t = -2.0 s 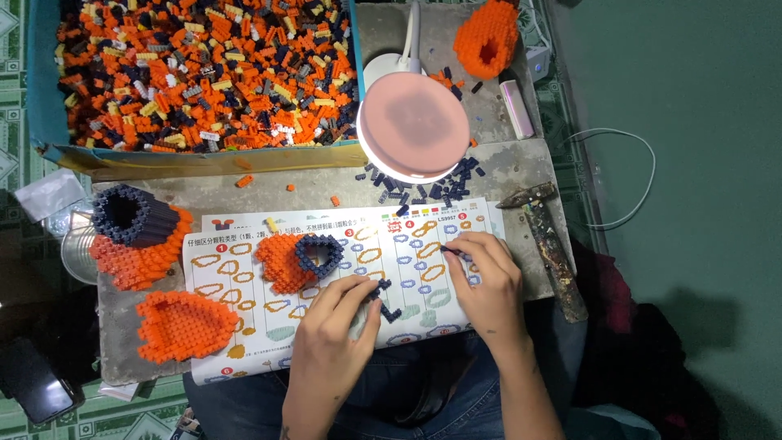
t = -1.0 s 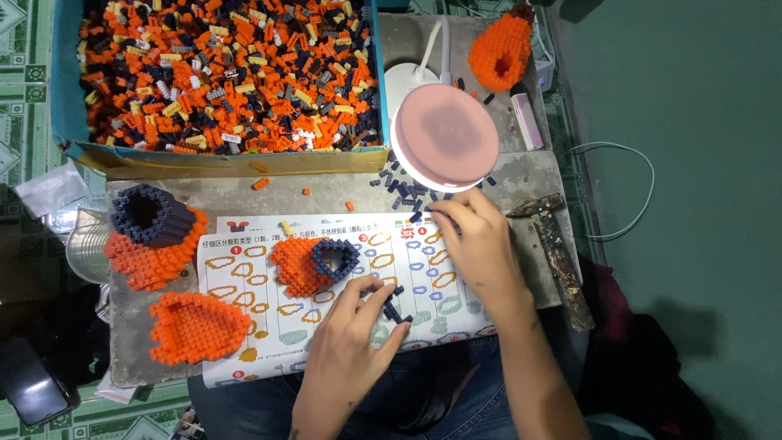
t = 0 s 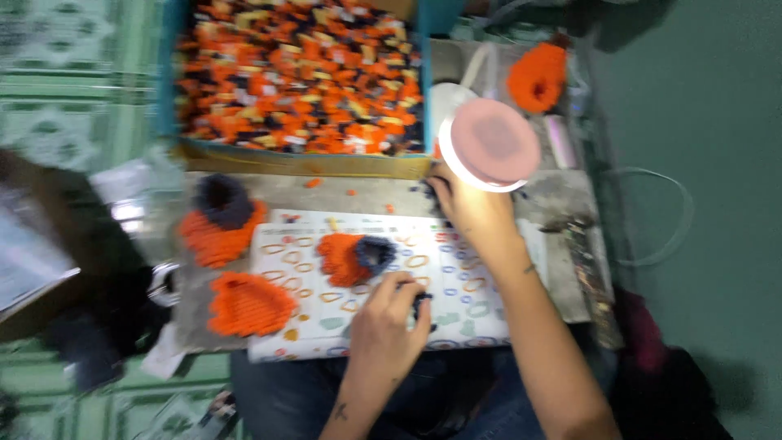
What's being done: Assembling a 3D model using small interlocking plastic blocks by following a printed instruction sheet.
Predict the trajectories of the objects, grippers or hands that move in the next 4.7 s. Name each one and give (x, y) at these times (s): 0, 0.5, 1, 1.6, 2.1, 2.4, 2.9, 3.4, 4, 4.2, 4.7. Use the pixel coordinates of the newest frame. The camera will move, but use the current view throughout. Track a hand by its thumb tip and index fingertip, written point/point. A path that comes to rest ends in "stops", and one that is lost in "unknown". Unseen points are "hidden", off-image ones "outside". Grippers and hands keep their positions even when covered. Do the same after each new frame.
small navy block assembly (open ring): (420, 306) (425, 313) (440, 318) (440, 310) (440, 310) (442, 310) (417, 296) stops
small navy block: hidden (430, 187) (447, 253) (443, 297) (443, 300) (443, 299) hidden hidden hidden hidden hidden
left hand: (424, 306)/(423, 290) (428, 313)/(425, 295) (433, 321)/(437, 301) (438, 316)/(439, 296) (441, 317)/(440, 299) (442, 319)/(444, 299) (416, 302)/(419, 282) (428, 326)/(421, 280) stops
right hand: (435, 183)/(436, 175) (426, 194)/(434, 186) (453, 270)/(446, 254) (454, 311)/(450, 291) (450, 313)/(445, 294) (449, 312)/(445, 294) (478, 294)/(476, 281) (463, 314)/(461, 299) (446, 316)/(441, 295) (453, 315)/(448, 296) (464, 311)/(458, 293)

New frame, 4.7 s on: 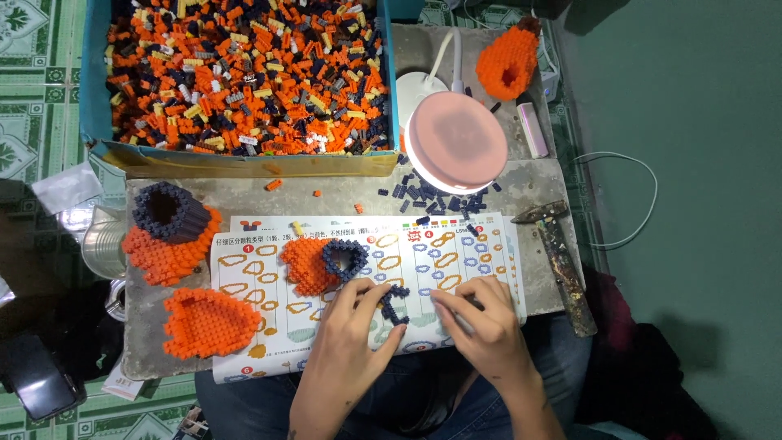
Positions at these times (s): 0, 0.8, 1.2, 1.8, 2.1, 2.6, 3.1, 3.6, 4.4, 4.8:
small navy block: hidden hidden hidden hidden hidden (451, 221) (470, 277) (469, 280) (469, 277) (472, 261)
right hand: (438, 314)/(430, 297) (490, 320)/(489, 309) (528, 319)/(512, 294) (450, 225)/(445, 209) (440, 212)/(440, 201) (449, 225)/(449, 218) (462, 290)/(460, 268) (467, 292)/(463, 269) (468, 284)/(465, 269) (465, 270)/(465, 256)

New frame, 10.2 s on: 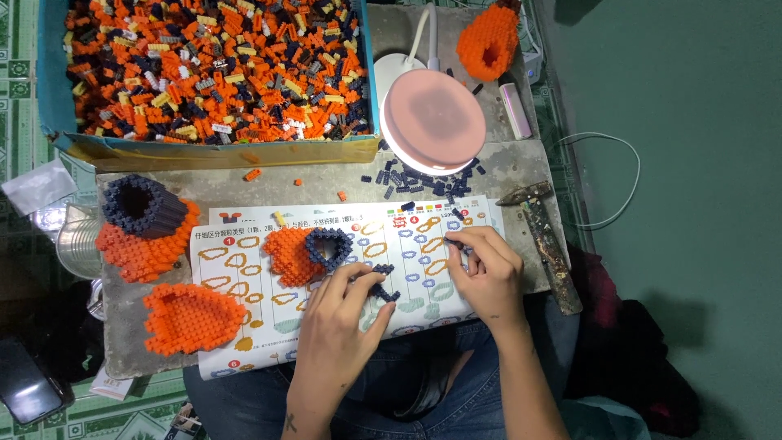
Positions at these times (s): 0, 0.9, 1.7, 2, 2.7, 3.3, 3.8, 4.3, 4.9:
small navy block assembly (open ring): (381, 285) (383, 286) (383, 284) (384, 285) (384, 286) (385, 287) (407, 302) (394, 305) (393, 303)
small navy block: (455, 243) (452, 245) (449, 245) (449, 245) (448, 245) (443, 243) stops
left hand: (387, 310)/(378, 279) (388, 309)/(380, 279) (387, 308)/(382, 276) (388, 311)/(383, 277) (387, 314)/(383, 280) (388, 314)/(384, 283) (402, 336)/(404, 302) (391, 325)/(391, 289) (392, 321)/(383, 298)
right hand: (454, 251)/(449, 237) (450, 252)/(447, 242) (453, 253)/(446, 242) (454, 253)/(448, 242) (453, 253)/(447, 242) (448, 257)/(441, 238) (413, 331)/(408, 317) (410, 331)/(401, 319) (415, 323)/(410, 307)

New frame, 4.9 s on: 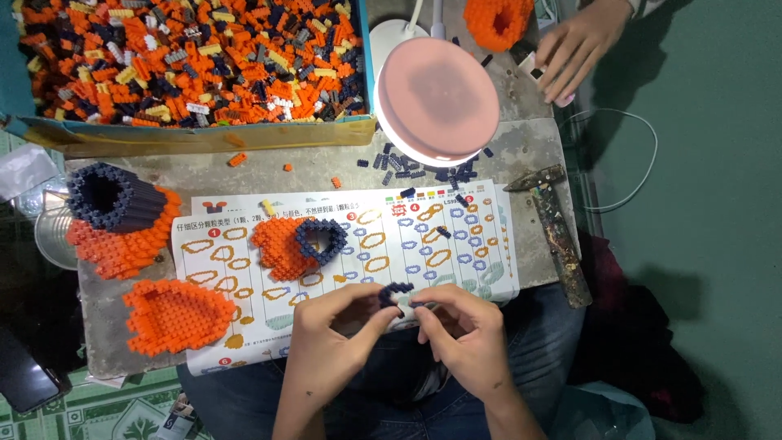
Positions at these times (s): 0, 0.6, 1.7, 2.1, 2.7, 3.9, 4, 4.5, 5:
small navy block assembly (open ring): (395, 298) (394, 304) (377, 268) (379, 270) stops
left hand: (394, 318)/(385, 293) (400, 324)/(397, 300) (382, 292)/(370, 257) (383, 294)/(373, 259) (391, 302)/(379, 267) (386, 303)/(382, 281) stops
right hand: (418, 319)/(413, 302) (412, 329)/(409, 316) (470, 267)/(471, 252) (472, 254)/(470, 237) (471, 251)/(472, 235) (411, 305)/(408, 287) stops

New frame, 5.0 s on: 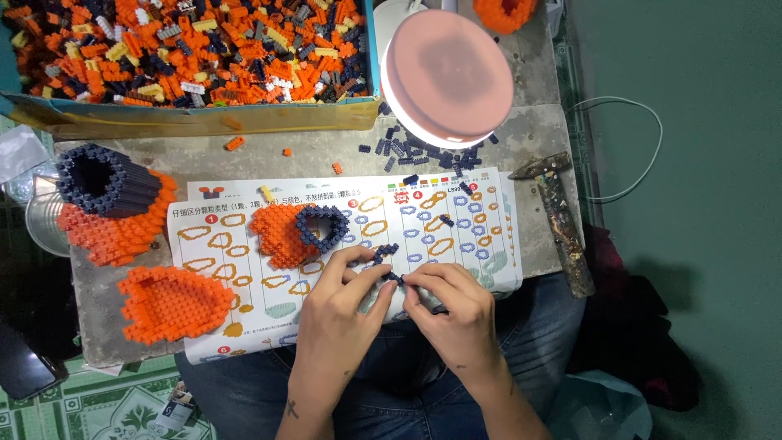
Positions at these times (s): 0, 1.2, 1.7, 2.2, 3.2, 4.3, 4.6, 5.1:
small navy block: (446, 220) (446, 220) (446, 220) (446, 220) (446, 220) (447, 219) (441, 248) (431, 266)
right hand: (412, 293)/(409, 277) (413, 309)/(408, 291) (419, 290)/(416, 268) (420, 293)/(415, 271) (416, 297)/(417, 276) (447, 238)/(447, 216) (446, 256)/(441, 242) (441, 277)/(436, 264)

